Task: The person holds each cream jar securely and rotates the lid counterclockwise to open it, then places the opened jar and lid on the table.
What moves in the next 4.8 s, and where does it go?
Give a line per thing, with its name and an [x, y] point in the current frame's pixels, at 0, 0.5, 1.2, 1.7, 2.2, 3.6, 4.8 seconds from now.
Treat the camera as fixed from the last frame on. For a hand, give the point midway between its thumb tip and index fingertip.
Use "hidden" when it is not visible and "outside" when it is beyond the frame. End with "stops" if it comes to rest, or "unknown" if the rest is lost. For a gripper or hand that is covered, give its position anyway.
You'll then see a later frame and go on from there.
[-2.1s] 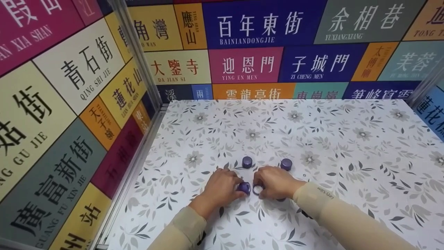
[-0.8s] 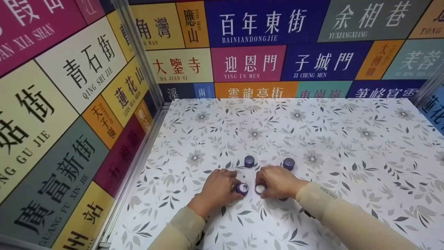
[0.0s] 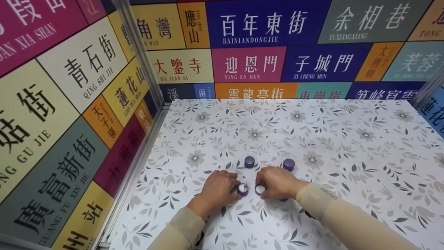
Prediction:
left hand: [245, 185] [239, 184] [237, 179] [234, 179] [232, 179] [252, 160] [248, 164]
right hand: [265, 186] [265, 187] [264, 172] [261, 157] [255, 155] [265, 158] [250, 159]

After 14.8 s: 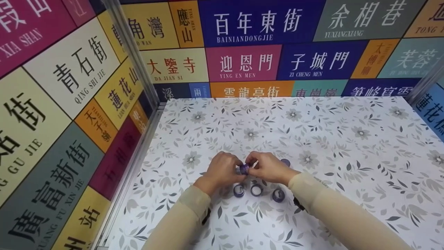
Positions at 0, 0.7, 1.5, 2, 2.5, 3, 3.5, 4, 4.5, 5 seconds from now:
round purple jar lid: [246, 169] [246, 168] [249, 167] [253, 166] [253, 167] [255, 169] stops
right hand: [252, 164] [251, 165] [253, 162] [256, 164] [255, 164] [258, 167] stops

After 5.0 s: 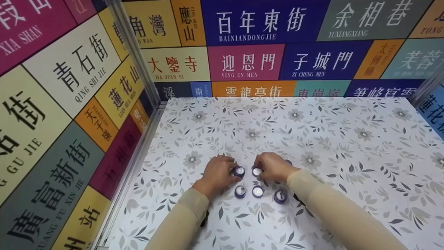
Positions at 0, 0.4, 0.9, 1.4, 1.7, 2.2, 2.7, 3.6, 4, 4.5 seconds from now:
left hand: [243, 169] [243, 169] [242, 169] [241, 168] [241, 167] [246, 163] [263, 159] [290, 165] [288, 165] [283, 163]

